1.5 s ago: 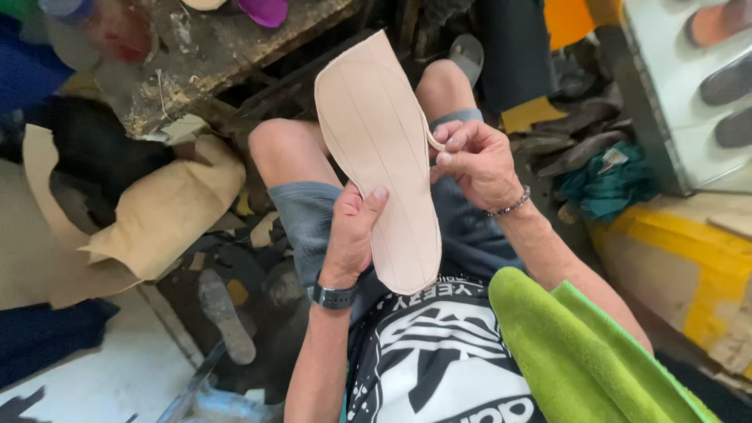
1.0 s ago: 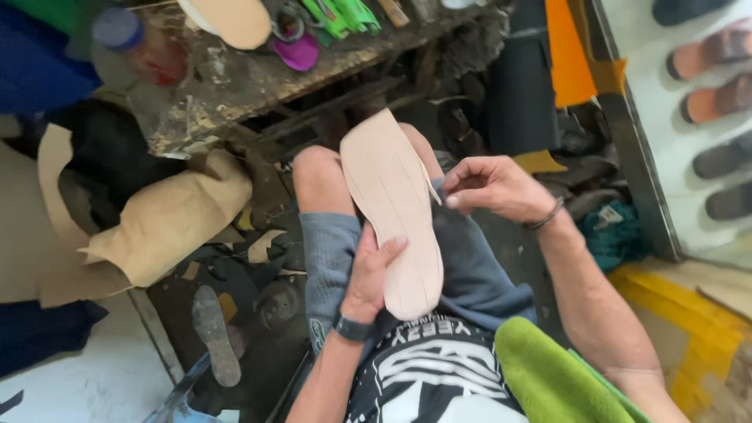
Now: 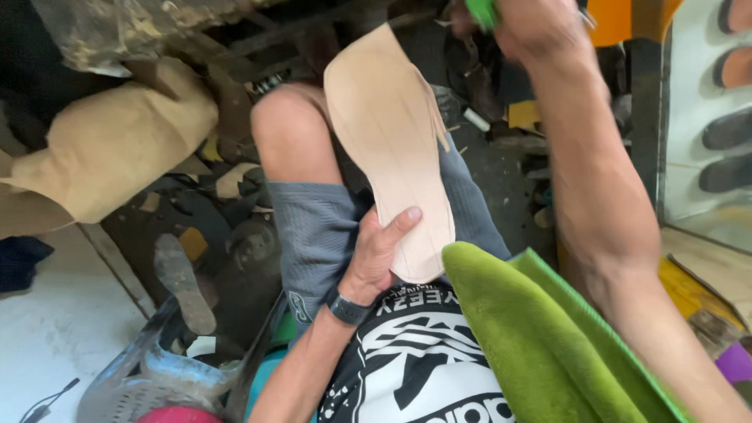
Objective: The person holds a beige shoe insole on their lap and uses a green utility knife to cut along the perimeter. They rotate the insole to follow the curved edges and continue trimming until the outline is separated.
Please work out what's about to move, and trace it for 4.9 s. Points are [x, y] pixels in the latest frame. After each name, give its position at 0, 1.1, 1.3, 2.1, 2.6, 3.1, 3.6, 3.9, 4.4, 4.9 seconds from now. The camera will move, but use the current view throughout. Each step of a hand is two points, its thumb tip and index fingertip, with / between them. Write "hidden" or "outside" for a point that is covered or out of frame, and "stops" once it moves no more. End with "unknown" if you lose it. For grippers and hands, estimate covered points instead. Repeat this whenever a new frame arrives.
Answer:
beige shoe insole: [394, 155] [411, 146] [411, 150] [410, 146] [410, 147] [411, 145] [408, 144] [415, 157] [427, 178] [424, 172]
green utility knife: [482, 14] [483, 210] [482, 210] [472, 192] [468, 181] [477, 192] [470, 168] [475, 179] [483, 198] [484, 209]
left hand: [426, 209]/[415, 199] [438, 182]/[439, 182] [438, 184]/[440, 185] [439, 182]/[441, 184] [436, 185]/[440, 182] [435, 180]/[441, 177] [433, 184]/[439, 177] [437, 197]/[444, 186] [445, 203]/[449, 177] [450, 187]/[450, 170]
right hand: [480, 19]/outside [496, 227]/[483, 209] [491, 226]/[479, 207] [479, 209]/[469, 188] [476, 199]/[468, 178] [480, 208]/[475, 189] [477, 187]/[469, 171] [480, 193]/[471, 175] [494, 217]/[481, 201] [493, 226]/[483, 208]

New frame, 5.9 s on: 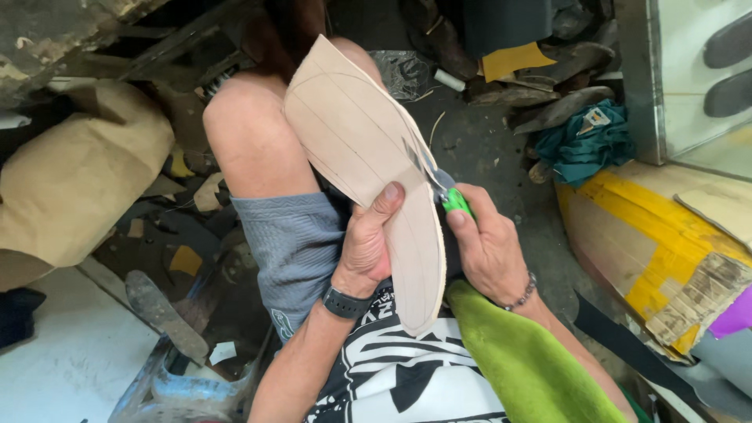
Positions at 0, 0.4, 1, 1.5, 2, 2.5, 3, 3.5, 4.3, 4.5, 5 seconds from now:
beige shoe insole: [376, 179] [370, 176] [371, 177] [368, 180] [367, 179] [369, 182] [364, 183] [367, 188] [382, 188] [381, 167] [357, 135]
green utility knife: [448, 196] [434, 176] [449, 189] [432, 165] [427, 159] [429, 159] [426, 155] [424, 148] [511, 163] [514, 189] [510, 173]
left hand: [398, 191]/[397, 166] [398, 191]/[393, 162] [394, 195]/[390, 163] [393, 197]/[387, 165] [390, 196]/[385, 166] [393, 200]/[389, 170] [389, 200]/[384, 170] [389, 210]/[385, 176] [414, 201]/[407, 182] [415, 191]/[406, 176] [352, 149]/[379, 144]
right hand: [456, 218]/[449, 197] [441, 198]/[434, 177] [453, 207]/[446, 190] [435, 180]/[427, 164] [425, 176]/[423, 153] [429, 179]/[425, 157] [430, 171]/[422, 152] [418, 168]/[415, 148] [484, 193]/[478, 175] [481, 247]/[473, 210] [462, 238]/[465, 189]

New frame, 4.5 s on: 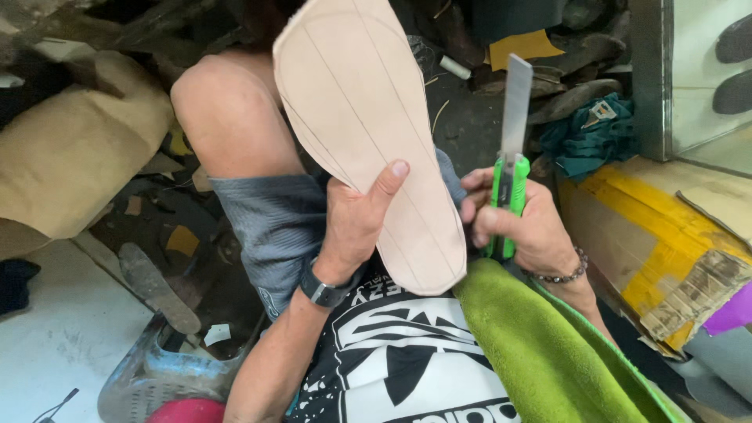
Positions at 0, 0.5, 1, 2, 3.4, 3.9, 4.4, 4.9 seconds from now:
beige shoe insole: [374, 139] [350, 105] [306, 129] [328, 110] [321, 98] [327, 109] [331, 105] [326, 100]
green utility knife: [510, 170] [506, 153] [484, 126] [473, 221] [472, 210] [504, 178] [476, 225] [468, 211]
left hand: [407, 164]/[399, 150] [342, 113]/[371, 113] [406, 202]/[399, 168] [433, 190]/[428, 172] [432, 188]/[429, 172] [429, 211]/[426, 183] [434, 202]/[431, 184] [430, 203]/[429, 183]
right hand: [474, 228]/[468, 191] [454, 218]/[460, 169] [437, 198]/[448, 140] [477, 247]/[481, 220] [476, 228]/[474, 210] [504, 189]/[488, 185] [481, 248]/[475, 228] [473, 229]/[465, 215]

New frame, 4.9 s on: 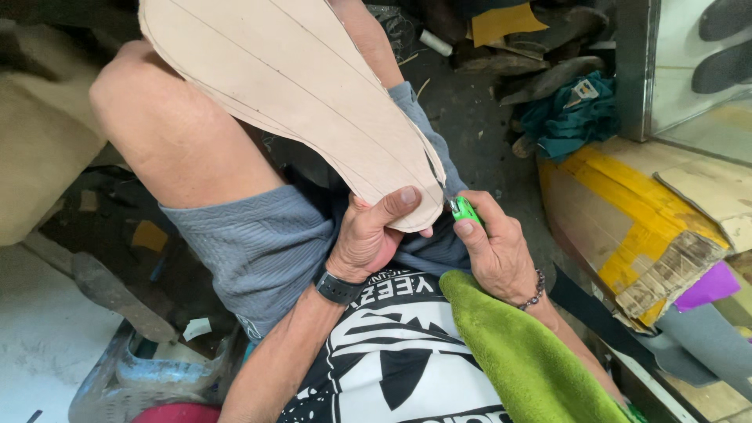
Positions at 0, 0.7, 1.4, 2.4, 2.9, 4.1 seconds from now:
beige shoe insole: [300, 88] [319, 98] [322, 100] [320, 98] [354, 132] [342, 124]
green utility knife: [458, 207] [470, 200] [472, 198] [460, 177] [488, 216] [464, 197]
left hand: [419, 202]/[417, 180] [420, 187]/[411, 148] [421, 178]/[411, 145] [418, 184]/[409, 149] [432, 214]/[432, 171] [425, 188]/[414, 156]
right hand: [464, 226]/[455, 211] [482, 217]/[453, 213] [475, 215]/[454, 205] [467, 194]/[440, 191] [497, 230]/[467, 230] [470, 209]/[448, 203]

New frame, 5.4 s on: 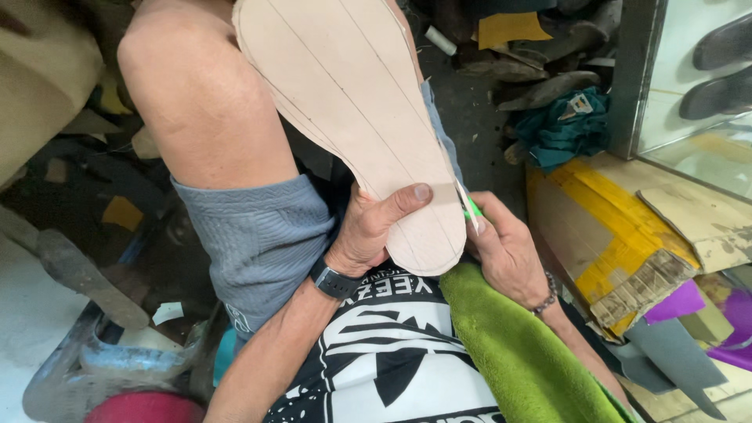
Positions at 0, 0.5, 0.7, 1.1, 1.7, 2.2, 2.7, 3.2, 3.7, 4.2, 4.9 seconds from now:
beige shoe insole: [355, 120] [356, 120] [362, 118] [358, 118] [358, 120] [355, 120] [363, 122] [366, 123] [366, 126] [373, 125] [355, 145]
green utility knife: [470, 207] [468, 199] [476, 219] [469, 210] [465, 201] [460, 186] [464, 195] [468, 202] [460, 174] [532, 175] [507, 193]
left hand: [430, 193]/[422, 156] [431, 195]/[423, 155] [433, 195]/[425, 153] [432, 198]/[424, 156] [433, 197]/[427, 157] [435, 197]/[430, 158] [434, 206]/[429, 167] [431, 208]/[427, 166] [433, 213]/[431, 169] [446, 207]/[440, 176] [292, 107]/[309, 73]
right hand: [474, 224]/[451, 212] [471, 211]/[447, 207] [483, 232]/[459, 229] [469, 222]/[450, 214] [467, 210]/[448, 198] [463, 199]/[444, 185] [466, 208]/[446, 193] [470, 221]/[457, 207] [463, 195]/[458, 185] [520, 226]/[479, 181] [456, 257]/[459, 215]

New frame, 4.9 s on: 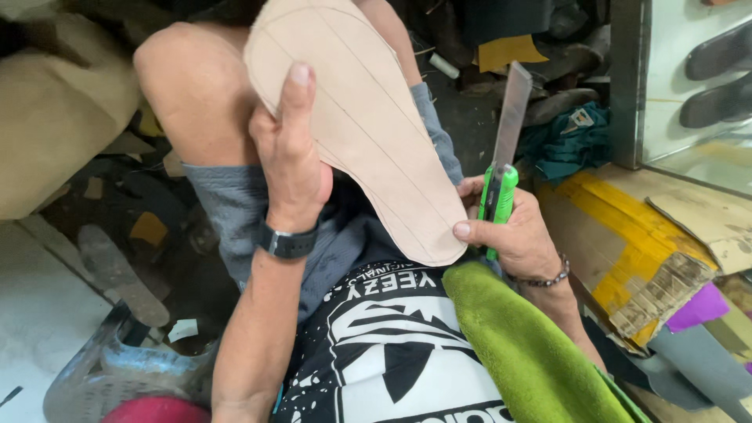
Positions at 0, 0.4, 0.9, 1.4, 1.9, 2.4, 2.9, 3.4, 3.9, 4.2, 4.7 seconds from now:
beige shoe insole: [358, 127] [373, 143] [380, 160] [384, 160] [379, 150] [377, 146] [379, 141] [383, 151] [380, 146] [377, 146] [373, 141]
green utility knife: [501, 176] [455, 228] [470, 186] [465, 196] [457, 187] [443, 169] [450, 173] [446, 108] [463, 189] [452, 179] [435, 159]
left hand: [302, 81]/[319, 61] [350, 86]/[266, 52] [454, 186]/[353, 108] [456, 205]/[369, 123] [440, 198]/[363, 115] [435, 194]/[357, 109] [435, 190]/[357, 103] [432, 206]/[361, 113] [434, 197]/[358, 106] [430, 194]/[357, 106] [430, 192]/[351, 101]
right hand: [455, 237]/[458, 202] [422, 278]/[433, 237] [473, 206]/[470, 183] [466, 217]/[469, 192] [457, 207]/[462, 183] [443, 190]/[448, 164] [448, 194]/[454, 167] [448, 124]/[449, 111] [462, 212]/[462, 187] [451, 199]/[454, 176] [433, 182]/[436, 152]

